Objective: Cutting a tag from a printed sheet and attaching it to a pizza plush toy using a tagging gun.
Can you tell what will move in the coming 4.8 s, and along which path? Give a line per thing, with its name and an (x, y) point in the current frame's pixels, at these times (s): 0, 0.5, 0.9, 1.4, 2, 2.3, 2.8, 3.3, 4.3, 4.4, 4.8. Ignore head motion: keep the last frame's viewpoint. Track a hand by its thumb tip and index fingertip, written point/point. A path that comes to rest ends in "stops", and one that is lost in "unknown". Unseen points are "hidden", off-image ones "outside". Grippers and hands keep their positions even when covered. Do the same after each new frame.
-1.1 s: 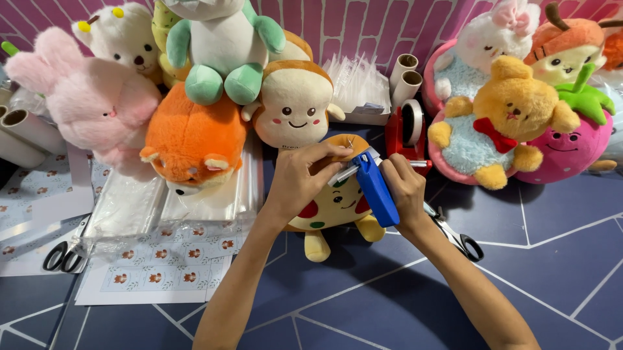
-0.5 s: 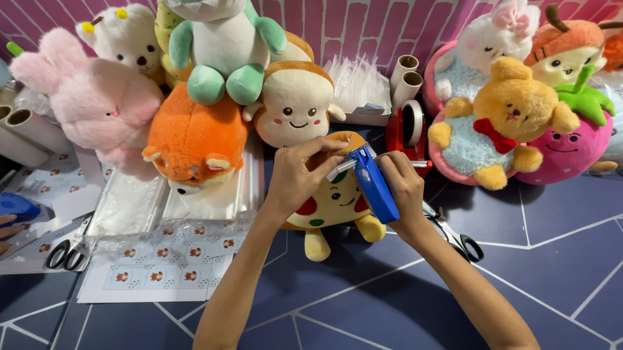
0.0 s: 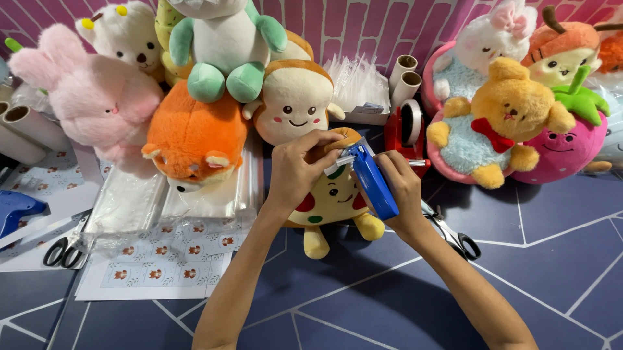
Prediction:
blue tagging gun: (373, 181) (373, 179) (371, 178) (378, 181) (424, 160) (444, 169) (477, 210) (508, 232) (518, 236) (514, 237) (518, 227)
small printed paper tag: (336, 166) (334, 163) (334, 162) (337, 152) stops
left hand: (341, 151)/(344, 136) (338, 145)/(341, 135) (337, 140)/(334, 139) (327, 137)/(322, 131) (321, 133)/(322, 122) (334, 140)/(325, 123) (333, 132)/(330, 117) (339, 133)/(336, 119) (324, 140)/(329, 127) (320, 141)/(329, 127) (317, 142)/(322, 126)
right hand: (356, 177)/(369, 162) (355, 176)/(366, 160) (351, 178)/(362, 159) (359, 184)/(366, 167) (393, 159)/(401, 172) (408, 159)/(409, 173) (438, 198)/(432, 208) (466, 224)/(469, 229) (490, 223)/(497, 213) (493, 226)/(497, 219) (496, 215)/(520, 215)

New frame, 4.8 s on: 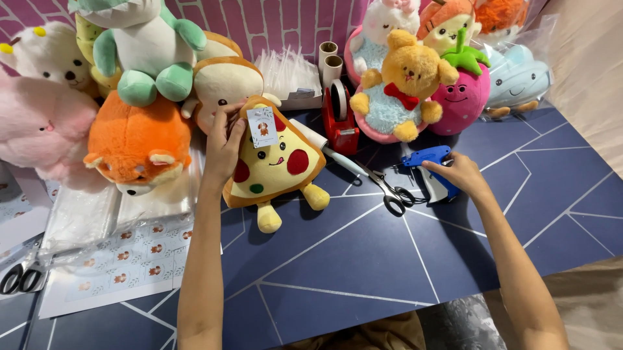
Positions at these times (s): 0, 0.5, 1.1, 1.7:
blue tagging gun: (434, 169) (429, 171) (422, 175) (422, 175)
pizza slice plush toy: (270, 158) (270, 159) (266, 161) (241, 153)
left hand: (241, 120)/(244, 106) (244, 120)/(238, 104) (258, 161)/(240, 112) (230, 150)/(213, 108)
right hand: (418, 164)/(440, 162) (420, 165)/(445, 157) (292, 158)/(292, 117) (255, 149)/(261, 109)

